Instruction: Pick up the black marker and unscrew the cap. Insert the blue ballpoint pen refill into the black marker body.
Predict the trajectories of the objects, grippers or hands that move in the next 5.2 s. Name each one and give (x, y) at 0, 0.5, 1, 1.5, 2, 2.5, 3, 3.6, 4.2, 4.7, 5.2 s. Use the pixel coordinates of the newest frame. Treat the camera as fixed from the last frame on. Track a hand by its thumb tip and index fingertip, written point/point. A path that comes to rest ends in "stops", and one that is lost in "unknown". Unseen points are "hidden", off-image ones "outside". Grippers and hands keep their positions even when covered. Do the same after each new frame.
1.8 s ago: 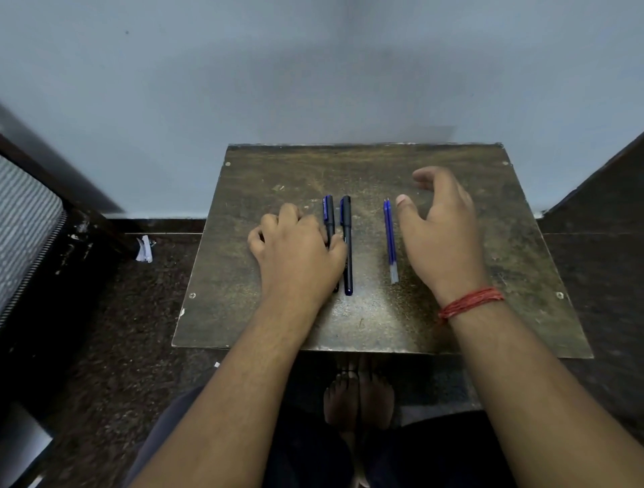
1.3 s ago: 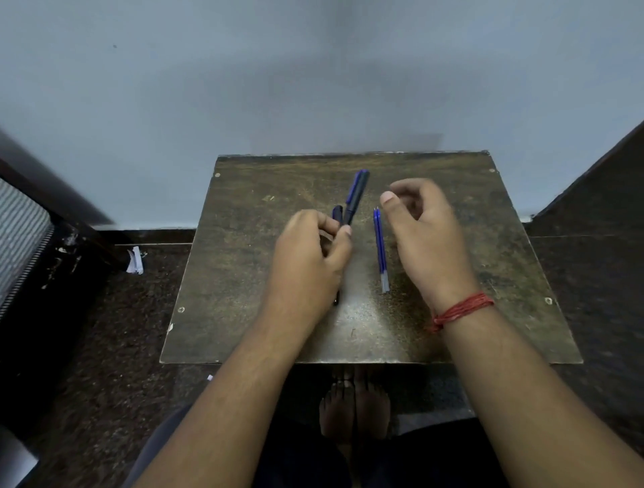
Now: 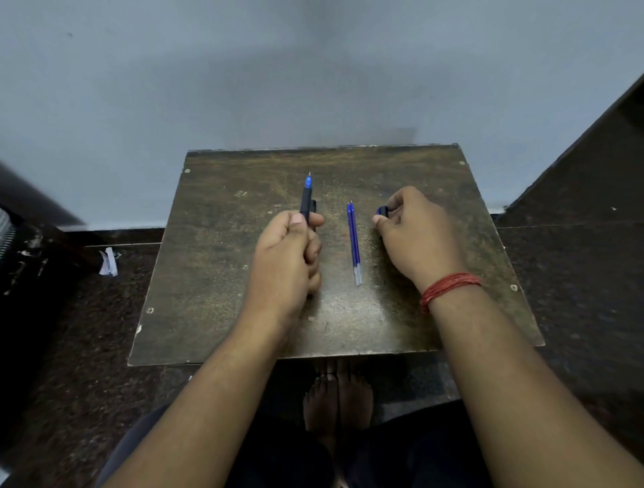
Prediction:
black pen body with white lettering: (303, 229) (317, 232) (335, 240) (332, 238) (335, 238) (333, 256) stops
black pen grip with blue tip: (307, 195) (323, 201) (348, 208) (343, 204) (346, 205) (346, 203) (344, 205) (345, 203) (347, 201) stops
left hand: (300, 215)/(324, 224) (312, 220)/(334, 232) (332, 226)/(350, 242) (330, 223)/(346, 240) (331, 225)/(349, 242) (336, 230)/(355, 241) (333, 225)/(353, 242) stops
right hand: (375, 214)/(386, 211) (359, 180)/(359, 198) (345, 198)/(343, 204) (350, 185)/(338, 187) (359, 185)/(353, 178) (355, 186)/(341, 185) (354, 189)/(338, 193) (347, 191)/(348, 194) stops

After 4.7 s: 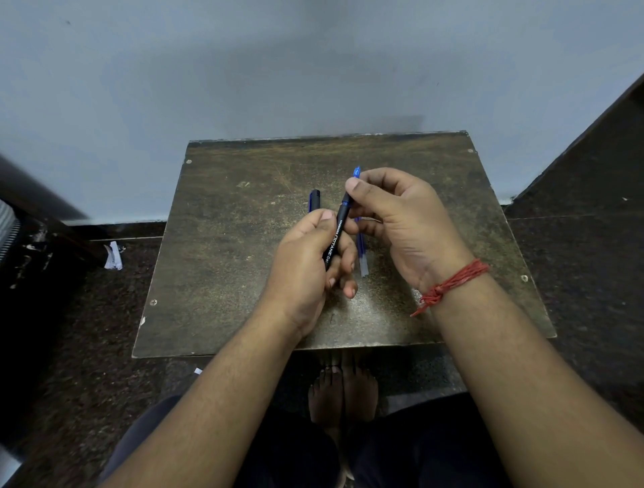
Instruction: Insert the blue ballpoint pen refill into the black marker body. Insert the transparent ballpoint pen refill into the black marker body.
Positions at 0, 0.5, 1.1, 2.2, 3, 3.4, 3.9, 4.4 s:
black pen body with white lettering: (334, 241) (337, 241) (340, 242) (335, 239) (340, 241) (345, 241) (337, 239) (318, 232)
black pen grip with blue tip: (351, 186) (355, 188) (367, 184) hidden hidden (407, 219) (407, 219) hidden
blue pen refill: hidden hidden (358, 202) (355, 191) (372, 185) (452, 184) (434, 224) (428, 215)
left hand: (333, 214)/(356, 229) (335, 215)/(358, 229) (338, 216)/(363, 217) (329, 212)/(356, 211) (339, 214)/(365, 220) (342, 215)/(369, 225) (333, 213)/(361, 223) (316, 208)/(342, 213)
right hand: (350, 185)/(351, 186) (354, 182)/(353, 184) (371, 179)/(360, 172) (403, 198)/(407, 200) (370, 174)/(377, 184) (459, 154)/(452, 160) (428, 201)/(434, 200) (381, 197)/(384, 201)

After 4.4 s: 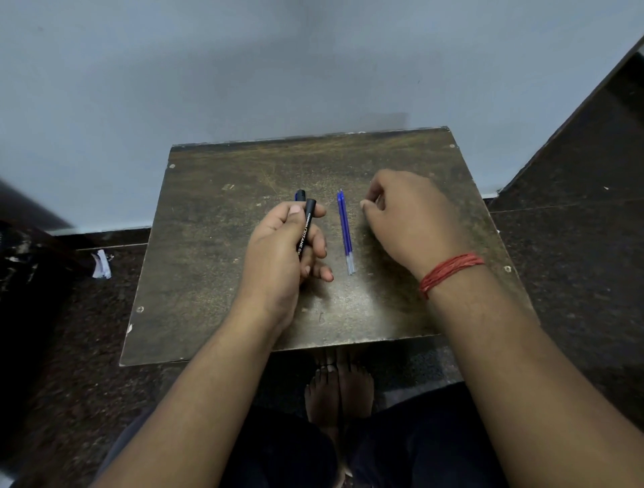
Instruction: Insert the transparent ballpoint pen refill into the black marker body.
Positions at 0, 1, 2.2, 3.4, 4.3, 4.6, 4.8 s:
black pen body with white lettering: (304, 231) (298, 226) (310, 231) (323, 241) (326, 241) (326, 239) (319, 237)
blue pen refill: (413, 211) (398, 190) hidden hidden hidden hidden hidden
blue pen refill: (347, 231) (343, 213) (330, 214) (368, 172) (369, 173) (357, 178) (334, 188)
left hand: (300, 208)/(326, 212) (293, 204)/(318, 208) (304, 209)/(331, 211) (323, 216)/(345, 226) (325, 217)/(347, 227) (325, 215)/(347, 227) (318, 211)/(339, 220)
right hand: (365, 195)/(369, 198) (359, 212)/(353, 206) (329, 209)/(338, 191) (376, 159)/(379, 161) (376, 164)/(372, 160) (360, 173)/(357, 166) (329, 189)/(326, 195)

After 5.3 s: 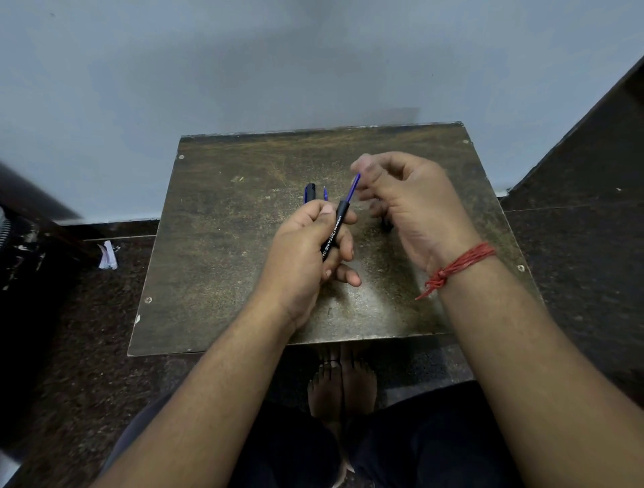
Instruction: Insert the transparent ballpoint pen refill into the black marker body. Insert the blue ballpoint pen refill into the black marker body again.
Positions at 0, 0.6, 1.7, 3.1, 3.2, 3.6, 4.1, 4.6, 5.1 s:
black pen grip with blue tip: hidden (395, 198) (370, 169) (353, 187) (351, 183) (350, 185) (350, 189) stops
right hand: (364, 159)/(357, 175) (401, 190)/(407, 181) (375, 164)/(368, 161) (355, 168)/(354, 172) (355, 174)/(348, 170) (355, 164)/(356, 172) (349, 166)/(355, 177) (350, 163)/(361, 179) (344, 169)/(355, 178)

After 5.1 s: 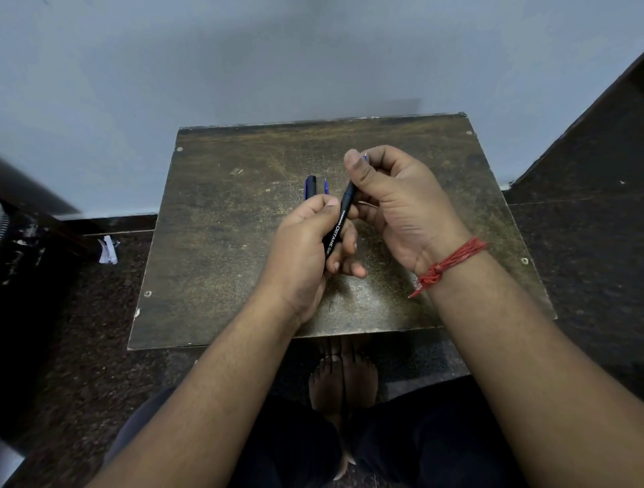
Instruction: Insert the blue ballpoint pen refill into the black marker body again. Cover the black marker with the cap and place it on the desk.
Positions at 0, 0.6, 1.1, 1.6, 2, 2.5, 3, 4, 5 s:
black pen body with white lettering: (336, 228) (332, 223) (336, 224) (343, 212) (316, 216) (318, 218) (338, 225) (321, 223) (398, 204)
black pen cap with blue clip: (387, 205) (387, 205) (387, 205) (387, 205) (387, 205) (363, 202) (402, 146) (335, 172) (392, 154)
black pen grip with blue tip: (353, 184) (349, 177) (351, 180) (351, 184) (325, 165) (329, 168) (356, 180) hidden hidden
left hand: (337, 201)/(355, 213) (334, 198)/(352, 211) (336, 190)/(352, 209) (335, 190)/(350, 210) (312, 192)/(334, 199) (314, 190)/(337, 201) (336, 199)/(356, 216) (315, 198)/(335, 215) (269, 175)/(266, 166)
right hand: (346, 159)/(357, 169) (350, 157)/(352, 166) (354, 162)/(347, 170) (351, 161)/(352, 174) (419, 153)/(417, 150) (364, 202)/(366, 194) (404, 140)/(399, 136) (333, 164)/(338, 158) (389, 163)/(397, 164)

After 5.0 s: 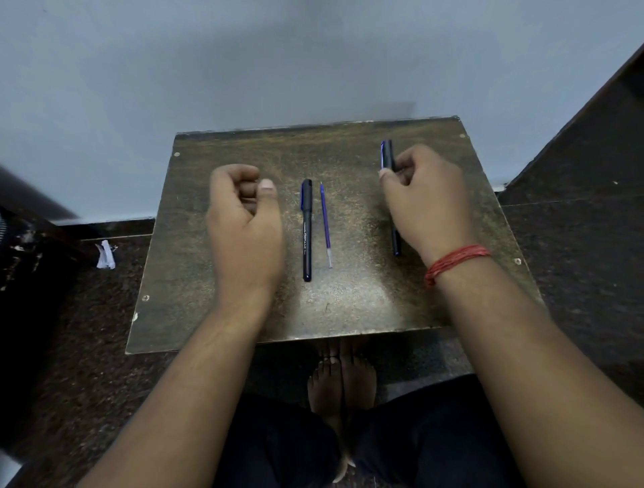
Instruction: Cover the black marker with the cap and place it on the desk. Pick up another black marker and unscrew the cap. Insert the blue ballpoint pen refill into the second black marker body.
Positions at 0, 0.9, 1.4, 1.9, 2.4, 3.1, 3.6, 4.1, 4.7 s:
black pen body with white lettering: (392, 206) (395, 237) (395, 237) (395, 237) (395, 237) (395, 237) (395, 237) hidden hidden
black pen cap with blue clip: (386, 158) (376, 176) (376, 176) (376, 176) (376, 176) (376, 176) (376, 176) (376, 176) hidden
black pen body with white lettering: (307, 236) (307, 223) (301, 226) (335, 205) (330, 231) (341, 227) (322, 231) (314, 222) (330, 228)
black pen cap with blue clip: (306, 195) (306, 195) (307, 193) (343, 168) (348, 176) (360, 179) (374, 176) (347, 217) (352, 224)
left hand: (265, 179)/(262, 171) (311, 213)/(296, 201) (309, 218)/(295, 201) (335, 209)/(333, 202) (332, 200)/(356, 216) (341, 196)/(360, 220) (324, 208)/(345, 217) (317, 203)/(335, 206) (330, 203)/(348, 214)
right hand: (384, 166)/(392, 167) (367, 167)/(383, 162) (339, 179)/(349, 174) (343, 158)/(349, 168) (353, 170)/(343, 162) (351, 169)/(349, 174) (367, 166)/(363, 162) (342, 195)/(357, 192) (337, 167)/(345, 184)

